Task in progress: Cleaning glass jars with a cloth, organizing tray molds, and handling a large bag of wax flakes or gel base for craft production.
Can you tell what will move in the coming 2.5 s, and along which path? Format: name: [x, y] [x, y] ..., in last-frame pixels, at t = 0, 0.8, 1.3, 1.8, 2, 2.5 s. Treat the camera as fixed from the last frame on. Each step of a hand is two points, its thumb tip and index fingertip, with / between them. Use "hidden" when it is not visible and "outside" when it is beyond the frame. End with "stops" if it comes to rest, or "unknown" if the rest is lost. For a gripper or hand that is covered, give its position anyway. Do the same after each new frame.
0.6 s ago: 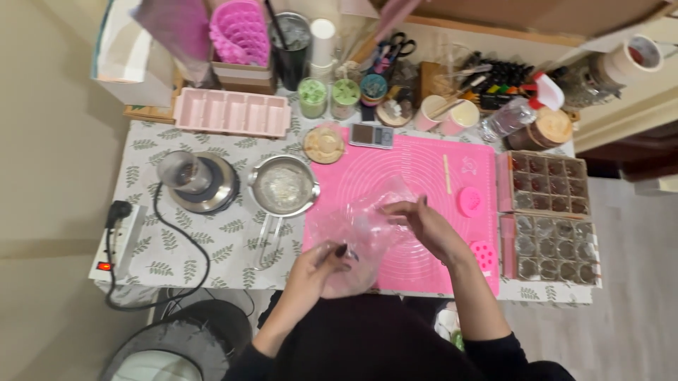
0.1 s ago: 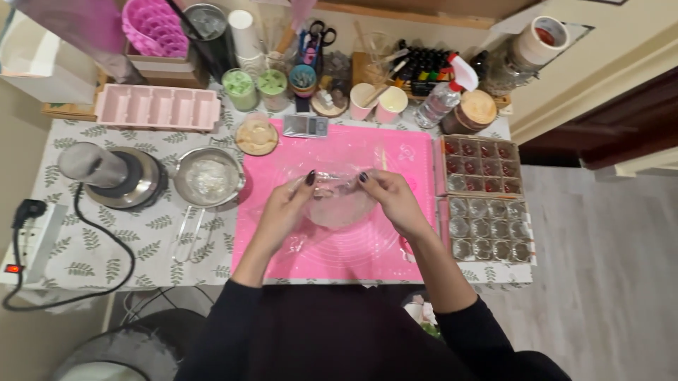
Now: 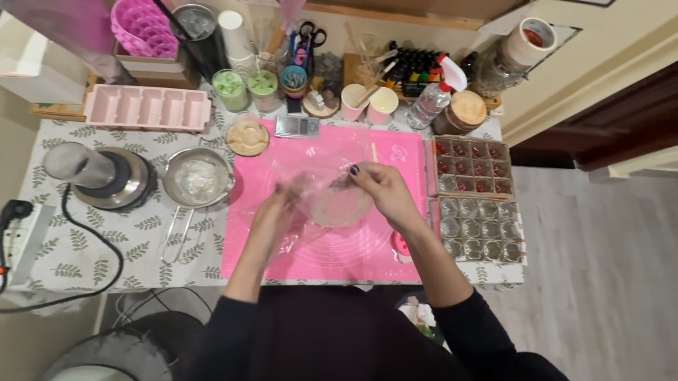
clear plastic bag with white label: [291, 212] [313, 242] [313, 242] [313, 242] [313, 242] [337, 219]
plastic-wrapped translucent gel wax block: [339, 199] [335, 229] [353, 233] [369, 250] [369, 240] [421, 210]
left hand: [291, 190]/[307, 182] [322, 203]/[348, 204] [339, 241]/[339, 208] [349, 234]/[351, 226] [350, 221]/[350, 221] [351, 192]/[343, 179]
right hand: [355, 173]/[345, 178] [365, 267]/[355, 256] [369, 212]/[365, 208] [383, 220]/[378, 216] [385, 221]/[380, 205] [437, 196]/[416, 191]

